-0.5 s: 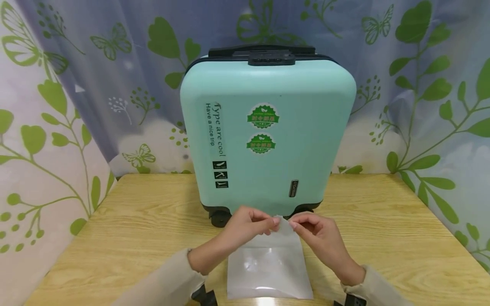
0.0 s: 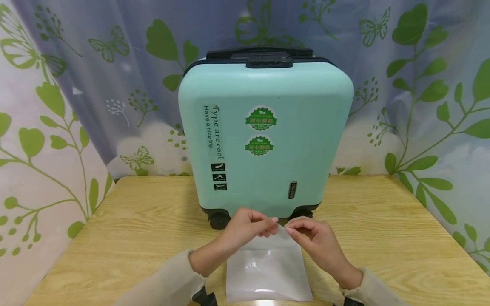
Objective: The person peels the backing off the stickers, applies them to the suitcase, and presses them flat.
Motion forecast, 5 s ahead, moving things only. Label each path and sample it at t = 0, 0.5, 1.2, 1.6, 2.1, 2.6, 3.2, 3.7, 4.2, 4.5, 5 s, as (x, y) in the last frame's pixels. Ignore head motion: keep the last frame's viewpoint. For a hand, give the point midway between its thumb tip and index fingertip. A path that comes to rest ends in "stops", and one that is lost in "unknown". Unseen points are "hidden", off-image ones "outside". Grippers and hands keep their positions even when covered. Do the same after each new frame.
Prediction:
round green sticker: (282, 231) (280, 230) (276, 223) (277, 215) (277, 217) (277, 219) (273, 216) (273, 209) (274, 203) (271, 199) (265, 191)
left hand: (276, 220) (275, 223) (268, 221) (267, 217) (265, 219) (265, 222) (262, 217) (260, 208) (262, 203) (260, 199) (255, 191)
right hand: (285, 225) (283, 226) (285, 224) (287, 224) (288, 214) (288, 213) (285, 216) (285, 211) (285, 206) (282, 202) (275, 195)

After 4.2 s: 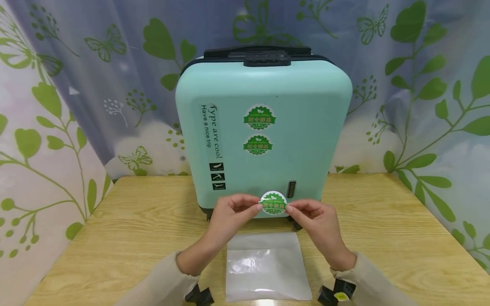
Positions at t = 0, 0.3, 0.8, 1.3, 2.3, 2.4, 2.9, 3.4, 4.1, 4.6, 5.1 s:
round green sticker: (273, 202) (270, 198) (264, 191) (260, 180) (257, 170) stops
left hand: (261, 202) (259, 199) (253, 191) (251, 182) (247, 172) stops
right hand: (284, 205) (281, 202) (274, 194) (270, 184) (267, 173) stops

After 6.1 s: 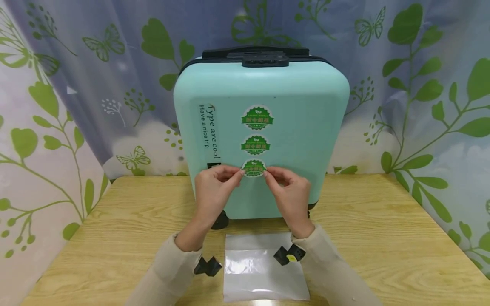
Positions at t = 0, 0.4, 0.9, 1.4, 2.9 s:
left hand: (244, 171) (243, 172) (243, 171) (246, 169) (258, 162)

